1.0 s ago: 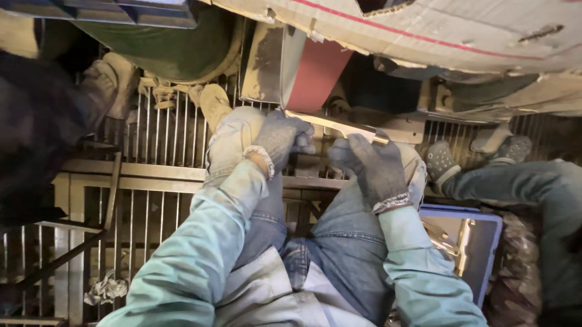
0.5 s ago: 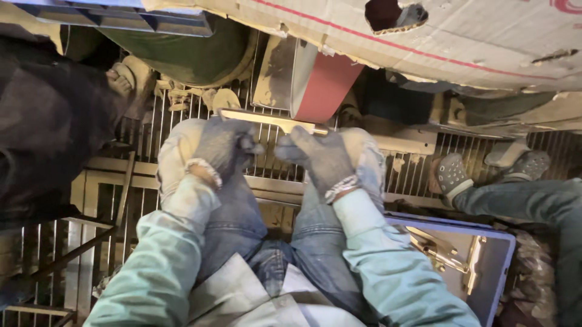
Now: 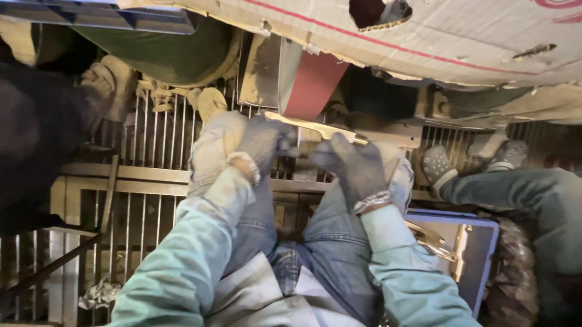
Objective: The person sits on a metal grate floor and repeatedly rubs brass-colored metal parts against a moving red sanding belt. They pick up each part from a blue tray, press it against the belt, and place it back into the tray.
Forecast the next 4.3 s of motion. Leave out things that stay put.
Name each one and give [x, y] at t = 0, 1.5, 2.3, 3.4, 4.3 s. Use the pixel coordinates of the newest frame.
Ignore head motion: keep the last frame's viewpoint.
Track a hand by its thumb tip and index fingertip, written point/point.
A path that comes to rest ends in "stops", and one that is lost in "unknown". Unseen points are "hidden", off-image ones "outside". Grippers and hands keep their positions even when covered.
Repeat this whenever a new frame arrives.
brass lever handle: [316, 128] [325, 137] outside hidden hidden
brass lever handle: hidden hidden hidden [405, 273] [346, 220]
left hand: [288, 126]/[286, 129] [289, 137]/[292, 146] [100, 19]/[127, 24] [305, 148]/[309, 150] [323, 168]/[328, 187]
right hand: [337, 136]/[329, 137] [344, 155]/[341, 138] [309, 155]/[311, 140] [392, 271]/[388, 283] [360, 257]/[362, 225]

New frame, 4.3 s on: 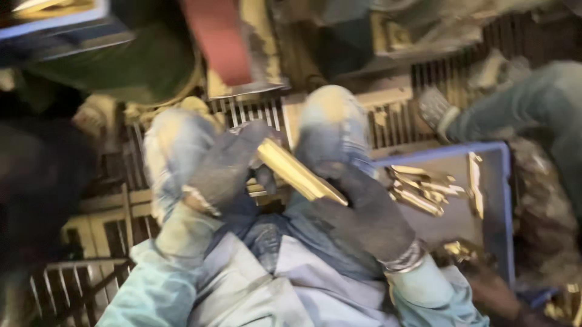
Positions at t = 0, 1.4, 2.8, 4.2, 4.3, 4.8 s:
brass lever handle: [298, 174] [226, 91] [295, 95] [278, 85] [297, 80] [218, 94]
left hand: [254, 127]/[274, 147] [203, 101]/[205, 103] [267, 103]/[269, 93] [253, 94]/[255, 98] [273, 94]/[275, 102] [200, 105]/[202, 110]
right hand: [320, 205]/[320, 175] [247, 95]/[251, 94] [315, 110]/[317, 85] [295, 85]/[298, 87] [313, 82]/[311, 85] [238, 90]/[241, 96]

